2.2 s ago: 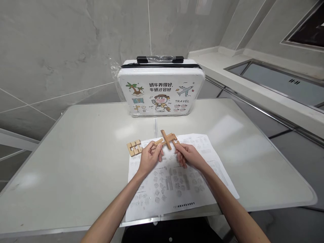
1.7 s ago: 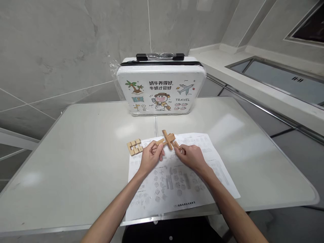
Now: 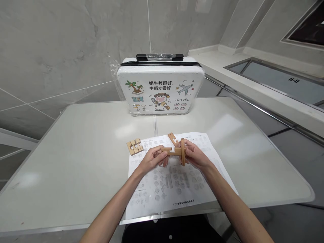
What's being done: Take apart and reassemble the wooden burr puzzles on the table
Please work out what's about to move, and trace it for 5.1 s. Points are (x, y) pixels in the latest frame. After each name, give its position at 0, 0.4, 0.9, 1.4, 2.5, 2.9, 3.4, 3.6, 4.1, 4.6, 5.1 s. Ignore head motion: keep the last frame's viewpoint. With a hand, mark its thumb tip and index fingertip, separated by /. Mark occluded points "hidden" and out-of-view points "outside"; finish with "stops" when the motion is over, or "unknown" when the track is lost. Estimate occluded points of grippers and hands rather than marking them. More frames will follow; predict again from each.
brown flat wooden piece with C-shaped notch: (174, 140) (174, 140) (174, 140) (174, 140) (176, 142) (170, 145) (151, 144) stops
brown flat wooden piece with C-shaped notch: (173, 151) (173, 150) (169, 147) (171, 149) (172, 146) (160, 146) (146, 147) stops
brown flat wooden piece with closed slot: (183, 152) (184, 151) (200, 143) (182, 137) (180, 140) (174, 144) (156, 142) stops
left hand: (168, 152)/(169, 157) (168, 152)/(168, 157) (164, 149)/(164, 156) (169, 145)/(162, 153) (183, 152)/(179, 134) (176, 149)/(177, 138) (156, 149)/(156, 137) (134, 135)/(133, 130) (112, 134)/(115, 135) (116, 135)/(117, 136) (117, 135)/(118, 137)
right hand: (185, 149)/(180, 147) (184, 147)/(180, 147) (194, 140)/(189, 137) (183, 136)/(182, 134) (182, 138)/(179, 136) (178, 141)/(174, 139) (178, 142)/(175, 143) stops

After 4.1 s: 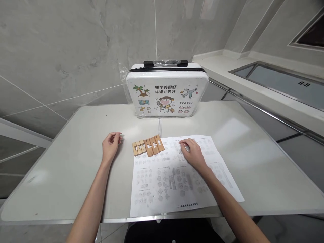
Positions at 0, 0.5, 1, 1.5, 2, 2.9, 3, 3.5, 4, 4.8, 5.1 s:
pale notched wooden block: (135, 149) (135, 149) (135, 149) (135, 149) (135, 149) (135, 149) (135, 149) (134, 149) (134, 150) (170, 172) (169, 171)
pale notched wooden block: (139, 148) (139, 148) (139, 148) (139, 148) (139, 148) (139, 148) (139, 148) (138, 147) (139, 148) (175, 172) (174, 171)
pale notched wooden block: (143, 146) (143, 146) (143, 146) (143, 146) (143, 146) (143, 146) (143, 146) (142, 146) (143, 147) (179, 172) (180, 171)
left hand: (119, 134)/(121, 135) (123, 135)/(124, 136) (123, 135)/(124, 137) (123, 135)/(124, 137) (124, 135)/(124, 137) (125, 136)/(125, 138) (125, 136)/(125, 138) (140, 149)/(136, 139) (144, 153)/(140, 140) (181, 185)/(182, 163) (179, 186)/(174, 163)

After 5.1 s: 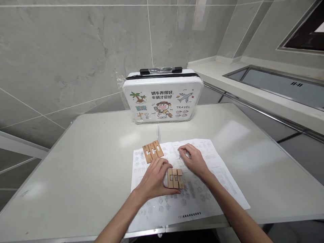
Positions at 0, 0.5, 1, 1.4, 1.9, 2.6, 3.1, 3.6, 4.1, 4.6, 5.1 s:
pale notched wooden block: (170, 178) (168, 169) (165, 163) (166, 163) (166, 163) (167, 164) (169, 166) (170, 167) (162, 158) stops
pale notched wooden block: (176, 178) (176, 178) (176, 178) (174, 170) (172, 169) (172, 169) (172, 169) (172, 169) (172, 167) (174, 156) (173, 157)
pale notched wooden block: (181, 178) (180, 179) (180, 178) (179, 168) (180, 162) (172, 161) (168, 163) (169, 165) (161, 156) stops
left hand: (180, 194)/(174, 169) (176, 182)/(168, 160) (171, 172)/(162, 154) (171, 171)/(162, 153) (172, 172)/(164, 154) (174, 174)/(166, 155) (172, 173)/(170, 159) (176, 183)/(170, 160) (168, 167)/(160, 153) stops
right hand: (181, 150)/(179, 154) (176, 169)/(177, 168) (178, 175)/(177, 170) (177, 168)/(175, 163) (175, 157)/(176, 160) (174, 162)/(174, 162) (171, 162)/(179, 171) (173, 158)/(180, 174) (172, 180)/(170, 162) (174, 164)/(169, 148) (173, 161)/(170, 155)

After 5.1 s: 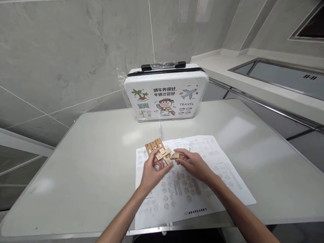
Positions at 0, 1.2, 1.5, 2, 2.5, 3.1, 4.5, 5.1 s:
brown flat wooden piece with C-shaped notch: (155, 148) (155, 148) (155, 148) (155, 148) (155, 148) (155, 148) (168, 157) (170, 157)
brown flat wooden piece with C-shaped notch: (149, 150) (149, 150) (149, 150) (149, 150) (149, 150) (149, 150) (161, 155) (162, 157)
brown flat wooden piece with closed slot: (160, 145) (160, 145) (160, 145) (160, 145) (160, 145) (160, 145) (174, 156) (176, 157)
pale notched wooden block: (165, 156) (171, 163) (171, 163) (171, 163) (170, 163) (177, 157) (206, 137) (206, 137)
pale notched wooden block: (177, 156) (174, 161) (174, 163) (172, 162) (170, 163) (176, 157) (206, 137) (206, 137)
pale notched wooden block: (164, 154) (169, 159) (169, 161) (168, 160) (169, 159) (175, 156) (207, 137) (207, 137)
left hand: (173, 164)/(162, 149) (176, 171)/(172, 153) (177, 173)/(171, 154) (171, 166)/(171, 154) (177, 173)/(171, 152) (176, 171)/(169, 151) (172, 169)/(175, 154) (162, 159)/(159, 160)
right hand: (177, 159)/(173, 154) (177, 165)/(173, 160) (177, 165)/(172, 161) (175, 166)/(172, 161) (178, 159)/(173, 156) (180, 153)/(183, 165) (192, 141)/(193, 145) (174, 166)/(175, 147)

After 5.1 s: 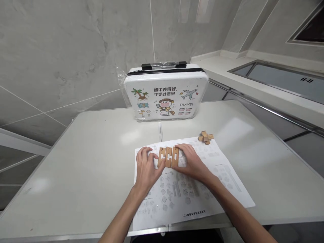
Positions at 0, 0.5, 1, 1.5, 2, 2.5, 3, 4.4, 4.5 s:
brown flat wooden piece with C-shaped notch: (169, 157) (169, 157) (169, 157) (169, 157) (169, 157) hidden hidden (162, 149) (164, 150)
brown flat wooden piece with C-shaped notch: (161, 157) (161, 152) (170, 159) (172, 162) (175, 160) (177, 162) (177, 161) (163, 156) (164, 156)
brown flat wooden piece with closed slot: (175, 157) (179, 152) (179, 155) (179, 158) (178, 157) (173, 164) (172, 165) (176, 155) (175, 156)
left hand: (161, 159)/(158, 160) (159, 155)/(160, 164) (164, 159)/(160, 171) (167, 165)/(162, 175) (167, 160)/(166, 173) (170, 163)/(177, 165) (169, 163)/(174, 170) (167, 159)/(169, 161) (167, 159)/(170, 161)
right hand: (173, 166)/(174, 147) (179, 161)/(179, 143) (183, 168)/(176, 145) (182, 174)/(174, 147) (180, 174)/(175, 146) (176, 183)/(168, 151) (175, 183)/(168, 151) (177, 166)/(173, 147) (176, 168)/(173, 148)

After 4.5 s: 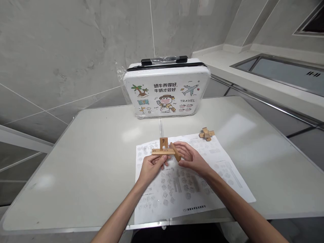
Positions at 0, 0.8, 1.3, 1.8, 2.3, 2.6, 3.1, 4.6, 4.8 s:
brown flat wooden piece with C-shaped notch: (164, 146) (171, 156) (173, 156) (173, 154) (170, 161) (174, 145) (192, 135) stops
brown flat wooden piece with C-shaped notch: (164, 152) (170, 159) (172, 158) (173, 156) (170, 161) (174, 145) (193, 135) stops
brown flat wooden piece with closed slot: (176, 152) (173, 160) (174, 159) (173, 155) (170, 161) (173, 145) (193, 135) stops
left hand: (168, 155)/(170, 157) (171, 164)/(173, 175) (172, 164)/(172, 175) (173, 164)/(173, 175) (162, 159)/(157, 177) (154, 147)/(159, 162) (165, 153)/(163, 164) (138, 136)/(136, 147) (139, 136)/(137, 146)
right hand: (177, 164)/(173, 145) (174, 175)/(170, 148) (174, 172)/(172, 148) (176, 164)/(171, 148) (176, 154)/(182, 165) (179, 151)/(186, 161) (192, 138)/(194, 142) (179, 147)/(180, 150) (179, 147)/(180, 151)

